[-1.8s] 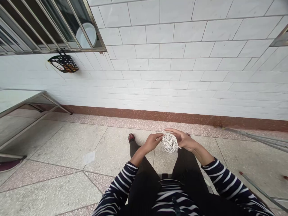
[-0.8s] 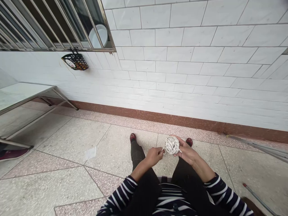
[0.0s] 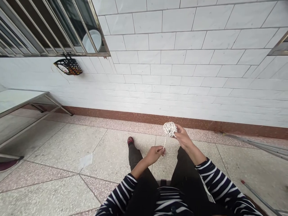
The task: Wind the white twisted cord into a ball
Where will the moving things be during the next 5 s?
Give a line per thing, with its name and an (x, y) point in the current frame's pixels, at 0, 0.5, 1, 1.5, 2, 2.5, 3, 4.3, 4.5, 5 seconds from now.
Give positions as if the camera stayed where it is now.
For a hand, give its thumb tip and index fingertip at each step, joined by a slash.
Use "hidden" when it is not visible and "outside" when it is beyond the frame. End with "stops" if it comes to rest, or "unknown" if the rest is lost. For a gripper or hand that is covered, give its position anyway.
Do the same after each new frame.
ball of white twisted cord: (170, 129) (168, 135) (169, 157) (172, 139) (174, 130) (178, 115) (194, 106) (161, 148) (168, 145) (159, 132)
left hand: (164, 151)/(165, 156) (159, 144)/(160, 148) (160, 142)/(163, 143) (168, 159)/(164, 164) (163, 154)/(162, 159) (158, 149)/(160, 148) (150, 147)/(151, 148) (160, 140)/(159, 144) (161, 141)/(157, 148) (171, 143)/(170, 144)
right hand: (172, 133)/(171, 125) (168, 140)/(167, 130) (172, 155)/(167, 153) (173, 142)/(171, 135) (176, 135)/(173, 124) (179, 121)/(180, 107) (191, 112)/(196, 98) (164, 152)/(160, 143) (171, 145)/(168, 139) (163, 136)/(160, 123)

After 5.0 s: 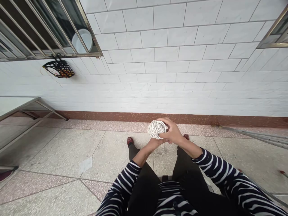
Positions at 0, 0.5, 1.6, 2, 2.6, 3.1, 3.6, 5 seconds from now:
ball of white twisted cord: (157, 129) (157, 121) (252, 50) (221, 63) (159, 112) (158, 149) (167, 141) (168, 149)
left hand: (169, 139)/(169, 140) (164, 128)/(164, 135) (149, 77)/(151, 79) (150, 79)/(154, 78) (170, 144)/(171, 146) (156, 136)/(152, 143) (162, 148)/(162, 154) (161, 151)/(163, 154)
right hand: (162, 133)/(158, 120) (160, 127)/(158, 114) unknown

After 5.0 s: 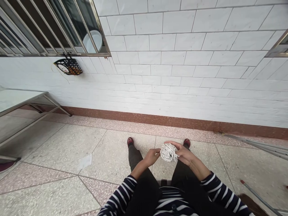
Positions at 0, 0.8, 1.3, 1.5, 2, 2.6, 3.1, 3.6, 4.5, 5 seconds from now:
ball of white twisted cord: (169, 152) (197, 138) (203, 133) (203, 134) (200, 134) (165, 130) (169, 141) (170, 143) (169, 155) (182, 148)
left hand: (161, 153)/(164, 157) (147, 112)/(149, 114) (151, 77)/(155, 82) (151, 77)/(155, 81) (152, 95)/(154, 100) (168, 147)/(171, 144) (162, 149)/(161, 153) unknown
right hand: (174, 157)/(166, 145) (200, 140)/(190, 125) (207, 130)/(198, 120) (209, 130)/(199, 120) (204, 133)/(193, 117) (168, 134)/(164, 123) (170, 146)/(166, 136) (173, 143)/(171, 140) (174, 160)/(166, 147) (182, 149)/(173, 138)

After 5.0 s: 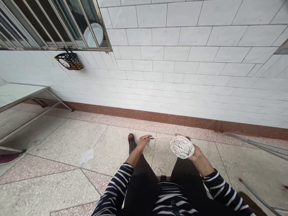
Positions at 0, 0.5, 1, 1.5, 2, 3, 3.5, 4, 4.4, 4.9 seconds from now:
ball of white twisted cord: (182, 146) (183, 138) (185, 130) (189, 126) (168, 142) (187, 120) (171, 128) (202, 120) (222, 128) (232, 120)

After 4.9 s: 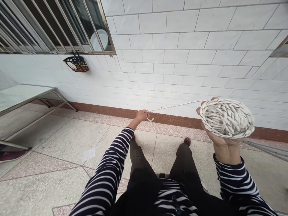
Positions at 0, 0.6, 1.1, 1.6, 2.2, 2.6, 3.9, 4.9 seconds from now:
ball of white twisted cord: (227, 118) (230, 111) (227, 102) (164, 128) (164, 137) (164, 146) (176, 127) (204, 118)
left hand: (148, 114)/(150, 116) (149, 133)/(148, 135) (144, 140)/(143, 142) (164, 123)/(168, 124) (160, 125)/(160, 129) (157, 120)/(160, 123) (161, 153)/(163, 155) (152, 138)/(154, 141)
right hand: (226, 113)/(209, 101) (234, 109)/(217, 93) (225, 104)/(226, 89) (166, 132)/(160, 118) (169, 142)/(162, 126) (170, 148)/(163, 138) (176, 130)/(178, 122) (207, 118)/(201, 110)

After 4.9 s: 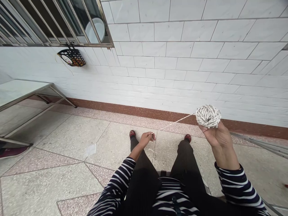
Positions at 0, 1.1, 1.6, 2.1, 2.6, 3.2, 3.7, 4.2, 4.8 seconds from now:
ball of white twisted cord: (208, 116) (274, 124) (251, 113) (222, 118) (167, 140) (168, 148) (172, 144) (173, 143) (172, 154)
left hand: (153, 136)/(155, 138) (145, 109)/(145, 113) (146, 50)/(149, 58) (155, 98)/(154, 102) (168, 142)/(168, 139) (168, 148)/(167, 152) (164, 146)/(164, 151) (170, 142)/(170, 142) (167, 120)/(167, 126)
right hand: (213, 117)/(206, 108) outside (266, 123)/(251, 109) (223, 121)/(217, 106) (169, 142)/(165, 135) (170, 151)/(165, 143) (175, 148)/(170, 136) (178, 149)/(170, 136) (178, 159)/(167, 147)

